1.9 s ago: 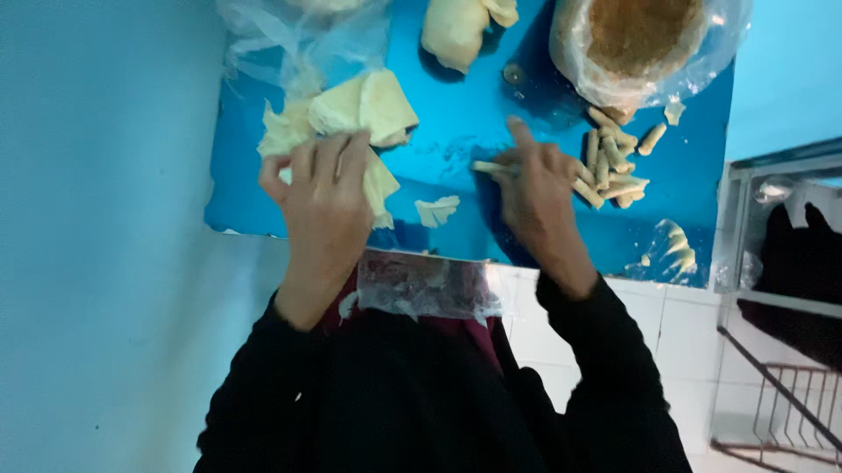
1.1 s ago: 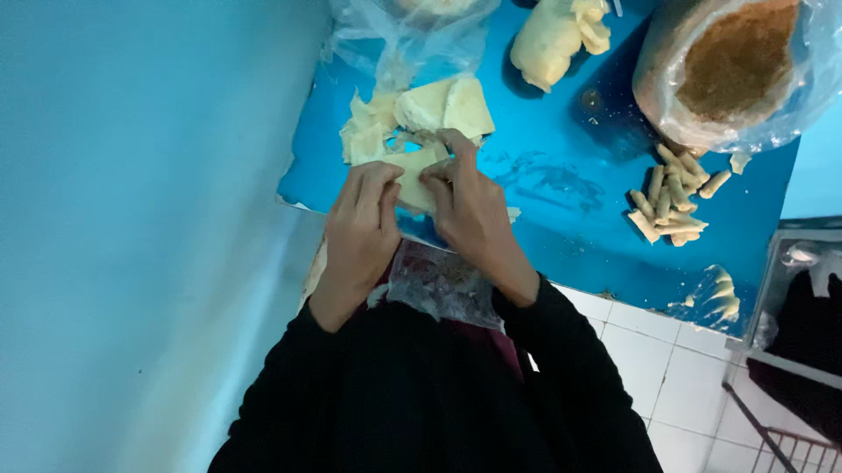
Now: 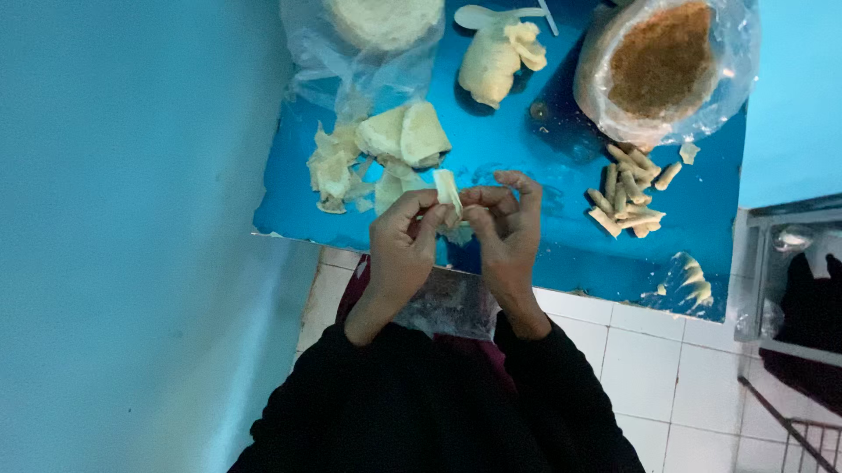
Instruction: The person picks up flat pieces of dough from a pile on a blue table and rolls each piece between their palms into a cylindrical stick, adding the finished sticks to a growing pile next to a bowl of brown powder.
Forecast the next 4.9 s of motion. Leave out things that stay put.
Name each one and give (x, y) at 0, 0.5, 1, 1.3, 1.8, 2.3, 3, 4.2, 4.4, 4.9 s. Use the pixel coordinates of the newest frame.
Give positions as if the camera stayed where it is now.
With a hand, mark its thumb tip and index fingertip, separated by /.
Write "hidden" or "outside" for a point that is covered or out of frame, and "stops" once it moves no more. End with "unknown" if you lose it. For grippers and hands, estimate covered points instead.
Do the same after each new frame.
thin dough wrapper: (450, 200) (475, 196) (509, 224) (508, 228) (508, 228) (511, 229) (512, 229) (507, 227) (511, 228) (518, 228)
small stack of dough wrappers: (446, 194) (428, 197) (377, 186) stops
left hand: (440, 203)/(443, 197) (412, 194)/(404, 188) (456, 239)/(463, 223) (425, 227)/(439, 224) (480, 241)/(496, 235) (475, 262)/(498, 243) (470, 257)/(494, 245) (486, 233)/(480, 231) (486, 233)/(479, 232) (492, 243)/(502, 233)
right hand: (471, 208)/(499, 177) (494, 200)/(508, 179) (542, 241)/(545, 227) (701, 317)/(698, 272) (698, 327)/(671, 296) (548, 233)/(508, 209) (665, 113)/(652, 92) (527, 245)/(515, 216) (538, 243)/(548, 200) (545, 239)/(558, 187)

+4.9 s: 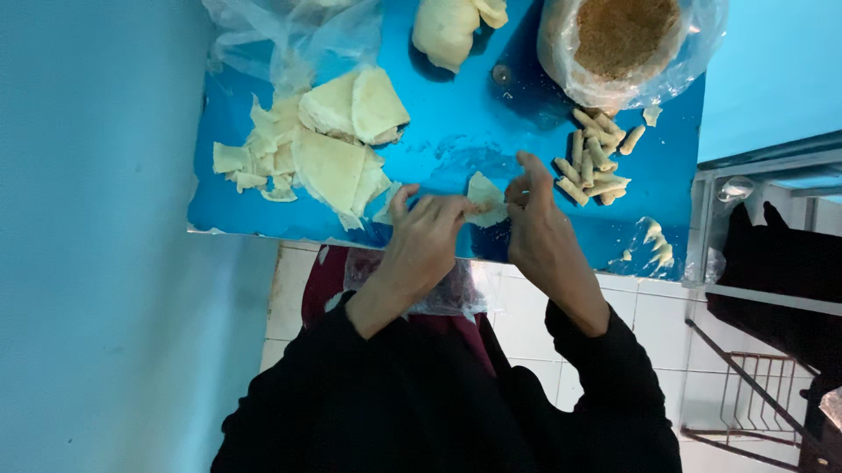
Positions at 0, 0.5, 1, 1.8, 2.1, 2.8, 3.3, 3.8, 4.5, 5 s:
thin dough wrapper: (485, 201) (482, 195) (477, 190) (475, 182) (474, 198) hidden hidden hidden hidden hidden
small stack of dough wrappers: (329, 169) (329, 169) (329, 169) (329, 169) (329, 169) (333, 168) (317, 153) (344, 165) (325, 172) (325, 172)
thin dough wrapper: hidden hidden hidden hidden hidden hidden hidden (366, 160) (476, 207) (465, 211)
left hand: (460, 219)/(469, 209) (464, 217)/(473, 212) (466, 213)/(466, 211) (457, 197)/(461, 193) (457, 228)/(460, 207) (315, 176)/(303, 134) (283, 177)/(274, 146) (351, 172)/(328, 147) (452, 244)/(457, 214) (441, 251)/(448, 220)
right hand: (513, 212)/(524, 157) (490, 231)/(496, 174) (494, 210)/(488, 169) (492, 200)/(490, 162) (498, 214)/(494, 187) (560, 163)/(578, 114) (349, 176)/(348, 126) (390, 164)/(399, 121) (537, 232)/(525, 212) (657, 289)/(641, 242)

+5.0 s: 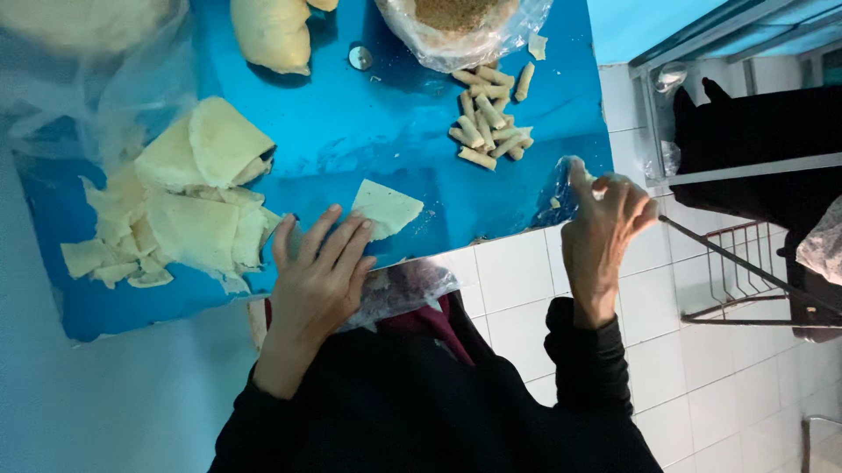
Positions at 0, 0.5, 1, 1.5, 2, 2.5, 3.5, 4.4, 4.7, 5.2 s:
left hand: (374, 257)/(369, 225) (391, 260)/(386, 226) (391, 258)/(387, 228) (386, 256)/(384, 228) (369, 234)/(350, 222) (363, 228)/(346, 225) (374, 244)/(378, 221) (381, 231)/(384, 217) (380, 226)/(385, 213) (381, 234)/(381, 213)
right hand: (601, 219)/(572, 178) (419, 209)/(381, 189) (440, 219)/(389, 200) outside outside (378, 213)/(373, 179) (430, 204)/(409, 155) (421, 214)/(402, 173) (413, 233)/(395, 184) (412, 210)/(389, 176)

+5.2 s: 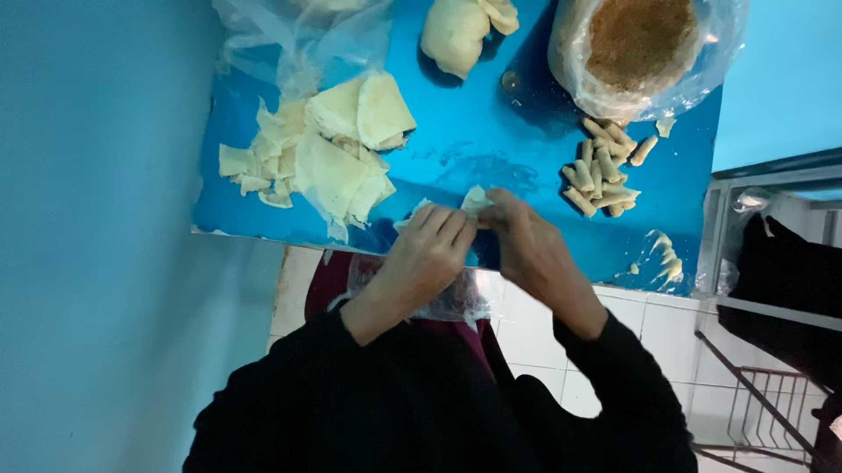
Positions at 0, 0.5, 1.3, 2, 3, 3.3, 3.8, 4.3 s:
small stack of dough wrappers: (329, 177) (329, 177) (329, 177) (343, 177) (359, 186) (359, 186) (359, 186) (354, 171)
thin dough wrapper: (475, 205) (476, 203) (475, 207) (583, 135) stops
thin dough wrapper: hidden hidden hidden hidden (446, 180) (464, 182) (467, 190) (564, 178)
left hand: (460, 239)/(468, 219) (460, 200)/(460, 193) (473, 242)/(470, 190) (326, 155)/(319, 150) (448, 189)/(441, 155) (450, 202)/(450, 162) (465, 218)/(441, 154) (343, 170)/(331, 123)
right hand: (495, 227)/(491, 190) (494, 210)/(490, 163) (499, 234)/(486, 192) (502, 200)/(506, 168) (464, 206)/(497, 158) (480, 192)/(513, 147) (478, 206)/(507, 160) (591, 168)/(608, 134)

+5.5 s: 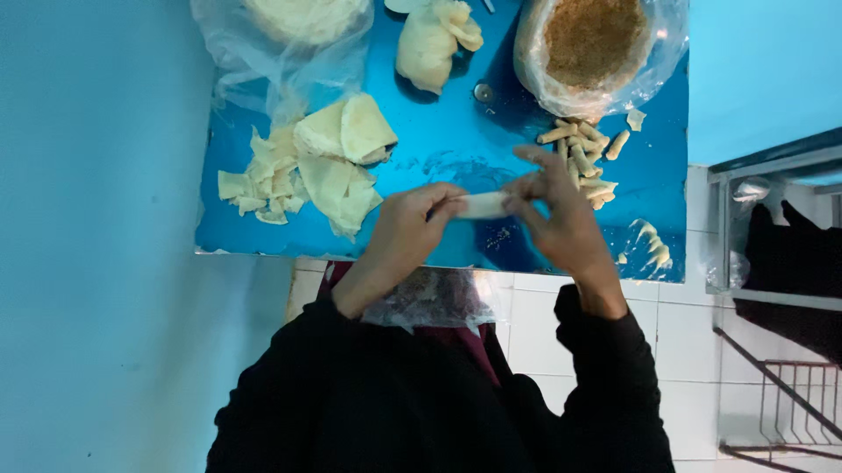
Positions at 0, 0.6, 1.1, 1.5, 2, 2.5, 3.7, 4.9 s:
left hand: (462, 204)/(467, 193) (431, 243)/(449, 232) (436, 251)/(453, 233) (445, 249)/(458, 233) (437, 249)/(456, 233) (452, 243)/(451, 226) (445, 232)/(449, 230) (459, 222)/(463, 218)
right hand: (505, 202)/(517, 149) (659, 264)/(646, 226) (549, 234)/(506, 213) (522, 209)/(496, 183) (614, 79)/(605, 68) (557, 61)/outside (501, 236)/(484, 212) (483, 217)/(485, 166)

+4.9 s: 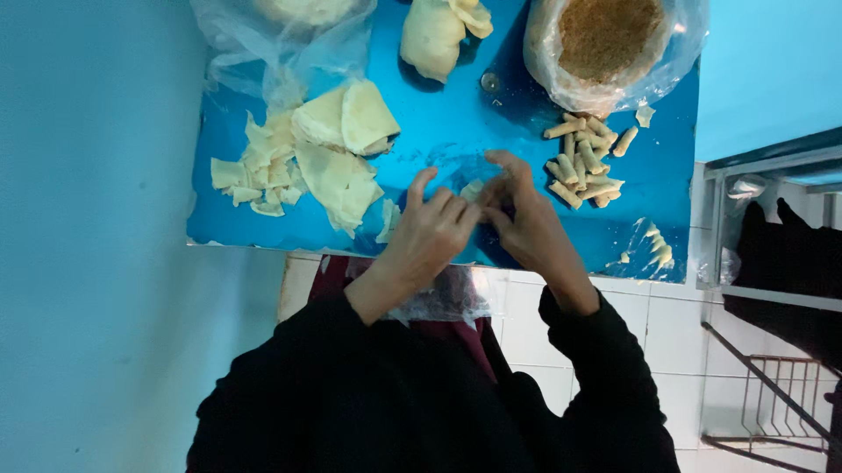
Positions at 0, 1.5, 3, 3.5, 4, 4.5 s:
thin dough wrapper: (472, 196) (476, 199) (592, 183) (592, 183) hidden hidden
thin dough wrapper: hidden hidden (325, 158) (421, 177) (491, 185) (471, 209)
left hand: (461, 216)/(464, 212) (473, 234)/(471, 185) (291, 148)/(300, 135) (405, 165)/(404, 140) (465, 244)/(500, 214) (457, 200)/(459, 195)
right hand: (485, 211)/(489, 159) (502, 235)/(491, 186) (400, 189)/(396, 150) (438, 167)/(450, 105) (530, 176)/(534, 132) (481, 247)/(481, 219)

